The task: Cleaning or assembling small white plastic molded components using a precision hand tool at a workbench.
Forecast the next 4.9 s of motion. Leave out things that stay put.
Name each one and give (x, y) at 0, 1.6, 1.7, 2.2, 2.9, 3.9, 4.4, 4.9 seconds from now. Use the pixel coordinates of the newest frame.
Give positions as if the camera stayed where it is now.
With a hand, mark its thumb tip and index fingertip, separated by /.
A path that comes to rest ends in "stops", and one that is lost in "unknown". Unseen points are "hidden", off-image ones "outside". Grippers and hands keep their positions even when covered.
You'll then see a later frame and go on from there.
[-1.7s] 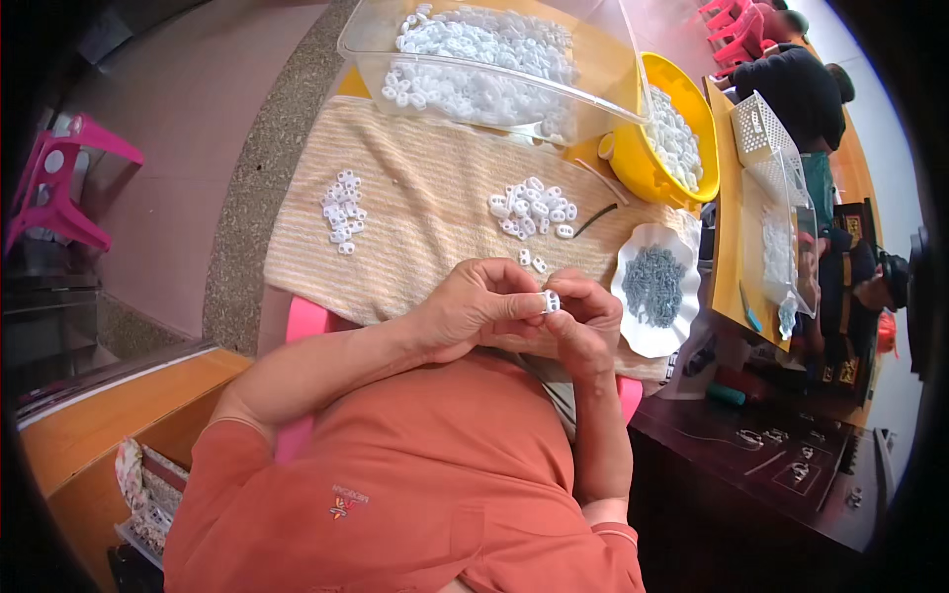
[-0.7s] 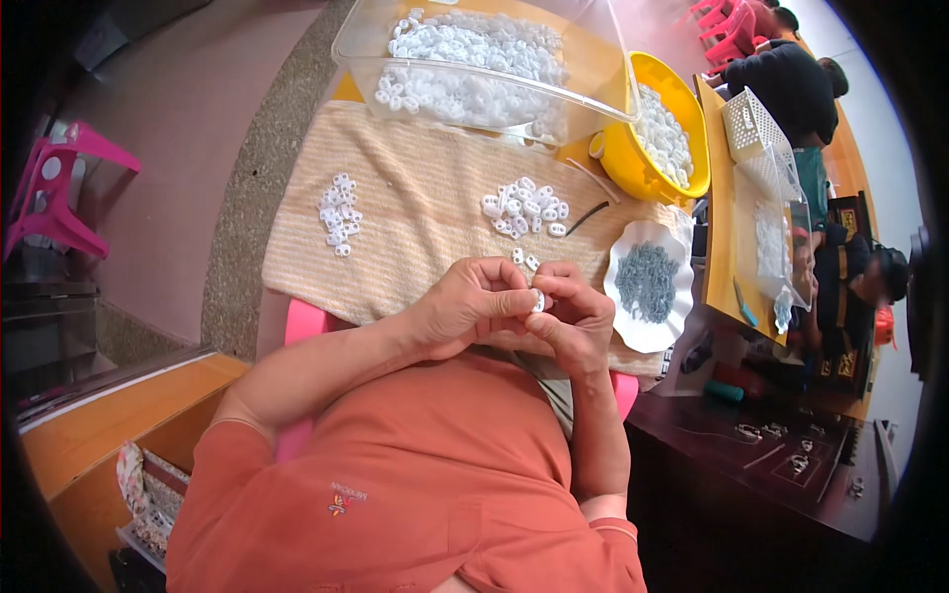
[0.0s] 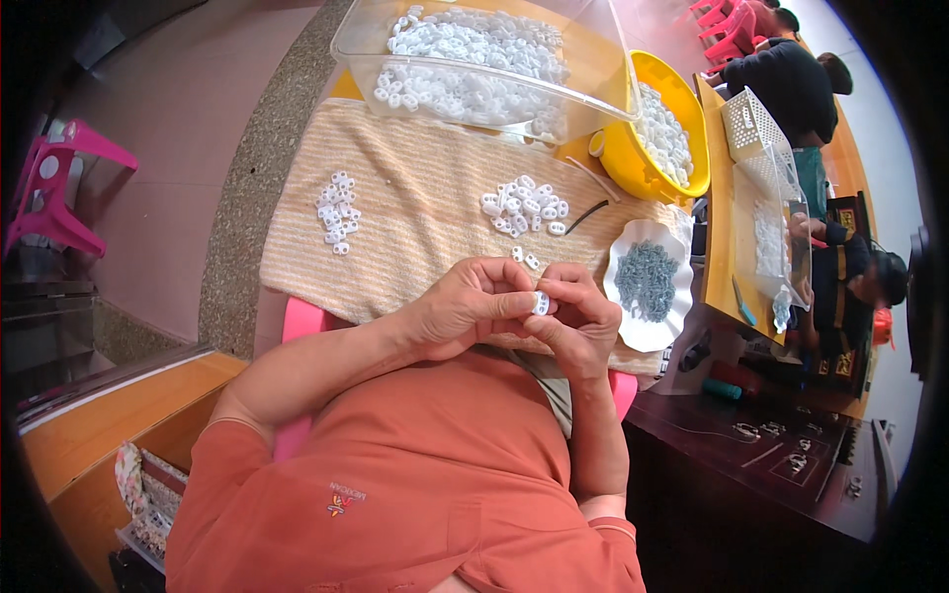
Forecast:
white plastic cord lock housing: (540, 304) (537, 298) (536, 297) (531, 302) (536, 295) (540, 297) (530, 294) (522, 298)
left hand: (528, 295)/(531, 293) (525, 287)/(534, 285) (525, 287)/(534, 284) (520, 291)/(524, 292) (520, 286)/(521, 283) (520, 292)/(528, 285) (518, 294)/(524, 281) (511, 292)/(515, 281)

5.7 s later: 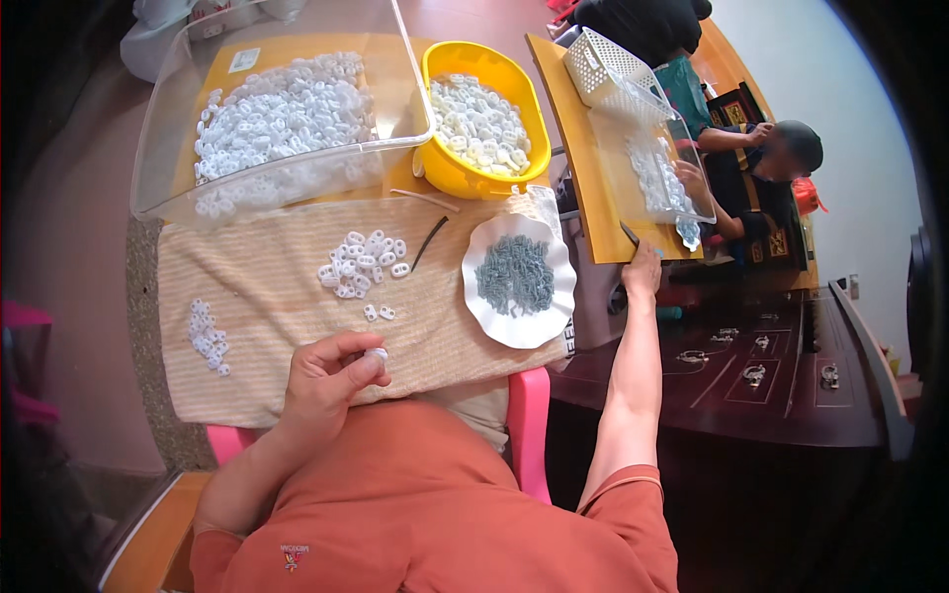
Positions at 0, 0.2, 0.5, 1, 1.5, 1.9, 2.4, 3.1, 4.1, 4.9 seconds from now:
folding knife with teal handle: (635, 240) (633, 242) (630, 249) (627, 262) (598, 267) (445, 344) (441, 352) (442, 355) (426, 356) (425, 358)
right hand: (635, 262)/(646, 237) (636, 258)/(639, 243) (631, 261)/(632, 257) (621, 263)/(626, 262) (601, 249)/(589, 264) (452, 350)/(448, 347) (446, 357)/(442, 349) (444, 362)/(440, 353) (432, 369)/(433, 359) (431, 367)/(432, 359)

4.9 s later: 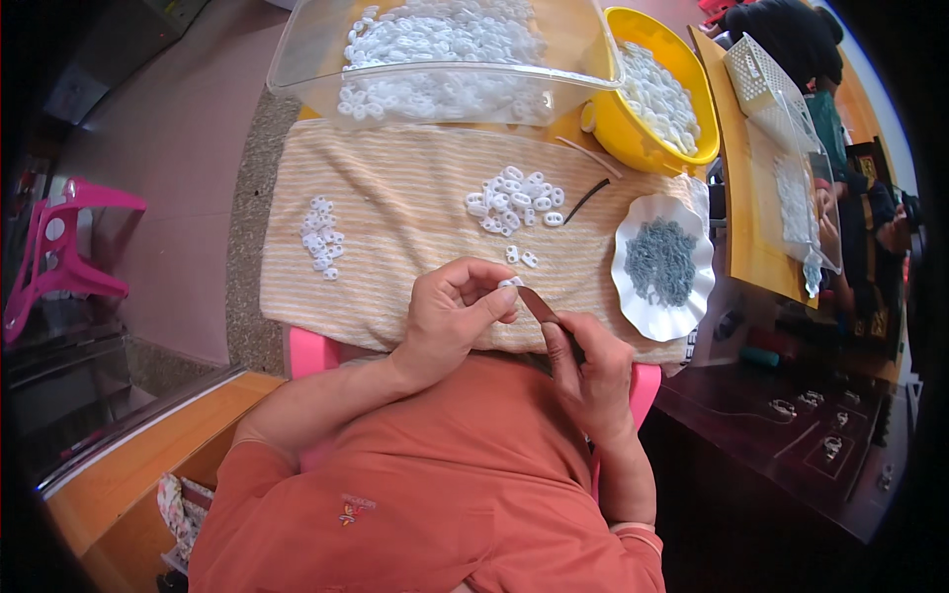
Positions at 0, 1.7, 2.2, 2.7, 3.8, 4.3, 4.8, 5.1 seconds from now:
folding knife with teal handle: (550, 319) (714, 308) (764, 294) (760, 277) (774, 279) (748, 281) (760, 262) (748, 254)
right hand: (557, 329)/(562, 320) (714, 313)/(714, 298) (761, 296)/(770, 294) (762, 285)/(769, 276) (777, 275)/(775, 283) (752, 283)/(757, 284) (756, 254)/(761, 257) (745, 249)/(753, 246)

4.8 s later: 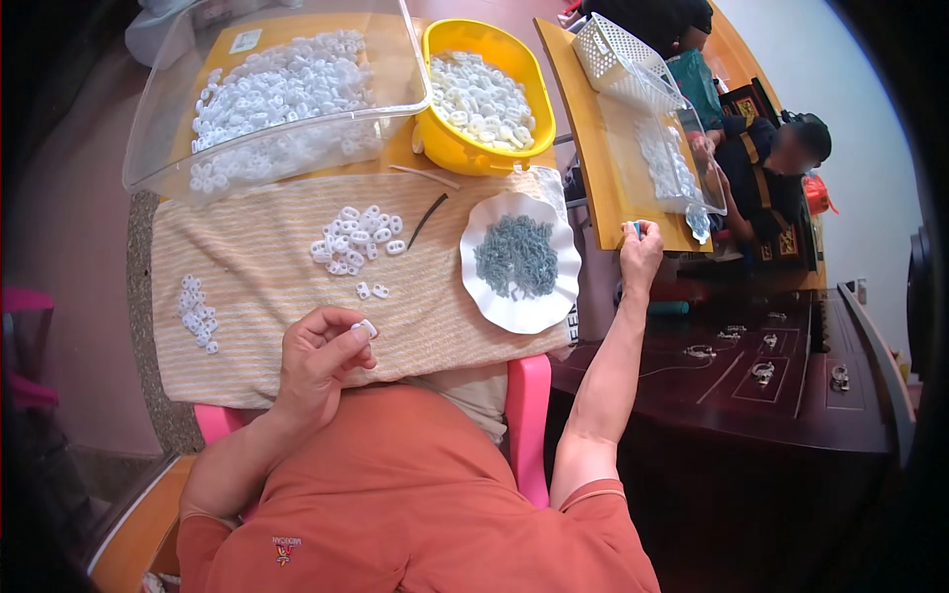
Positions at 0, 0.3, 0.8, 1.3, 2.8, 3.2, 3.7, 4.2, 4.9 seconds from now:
white plastic cord lock housing: (365, 328) (363, 330) (371, 327) (376, 330) (369, 323) (370, 322) hidden hidden (321, 284)
small white plastic cord lock insert: hidden hidden hidden (377, 327) (377, 310) (382, 309) (411, 306) (402, 310) (390, 316)
left hand: (358, 332)/(359, 321) (357, 332)/(358, 323) (366, 329)/(368, 320) (369, 332)/(374, 323) (363, 324)/(370, 312) (362, 322)/(372, 309) (351, 320)/(357, 306) (354, 321)/(352, 306) (322, 292)/(323, 276)
right hand: (629, 222)/(636, 223) (616, 220)/(625, 215) (624, 220)/(631, 213) (399, 333)/(392, 309) (399, 305)/(392, 308) (402, 303)/(395, 300) (424, 305)/(414, 293) (407, 316)/(406, 306) (445, 244)/(432, 230)

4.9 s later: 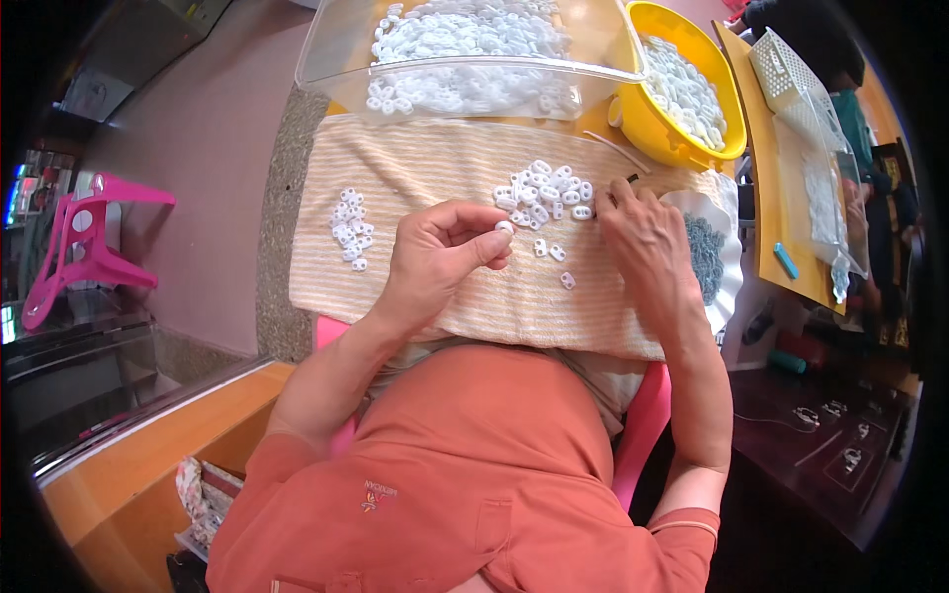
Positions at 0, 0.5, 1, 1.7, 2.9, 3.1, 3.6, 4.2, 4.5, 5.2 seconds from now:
white plastic cord lock housing: (504, 228) (508, 230) (523, 250) (533, 267) (538, 279) (538, 279) (540, 280) (536, 278) (534, 273) (539, 279)
thin black pick tool: (626, 184) (614, 197) (599, 292) (596, 273) (591, 269) (592, 267) (595, 265) (587, 265) (583, 283) (592, 283)
left hand: (504, 236)/(507, 220) (502, 236)/(509, 220) (513, 250)/(523, 238) (524, 265)/(536, 253) (532, 278)/(543, 269) stops
right hand: (629, 225)/(619, 207) (633, 214)/(631, 204) (576, 276)/(563, 246) (572, 273)/(577, 259) (562, 276)/(557, 268) (563, 274)/(557, 268) (565, 274)/(558, 270) (552, 282)/(549, 276) (544, 287)/(546, 274) (550, 289)/(547, 284)

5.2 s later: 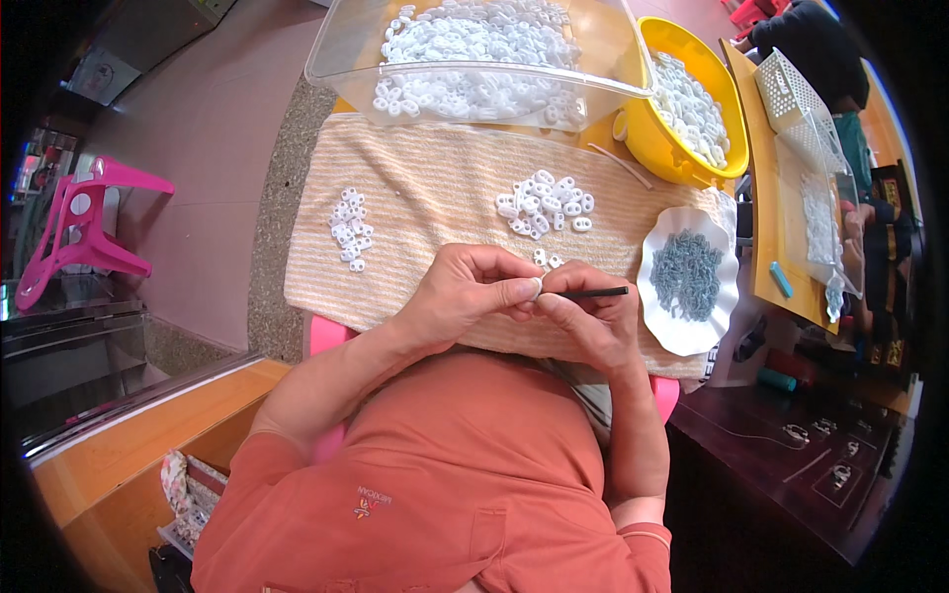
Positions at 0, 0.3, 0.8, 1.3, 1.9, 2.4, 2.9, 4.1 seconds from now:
thin black pick tool: (589, 294) (590, 290) (587, 292) (604, 294) (600, 295) (598, 300) (657, 204) (634, 211)
right hand: (547, 298)/(544, 294) (548, 301)/(548, 298) (543, 296)/(544, 289) (565, 291)/(569, 284) (564, 290)/(568, 283) (555, 296)/(560, 293) (641, 220)/(656, 244) (563, 296)/(565, 284)

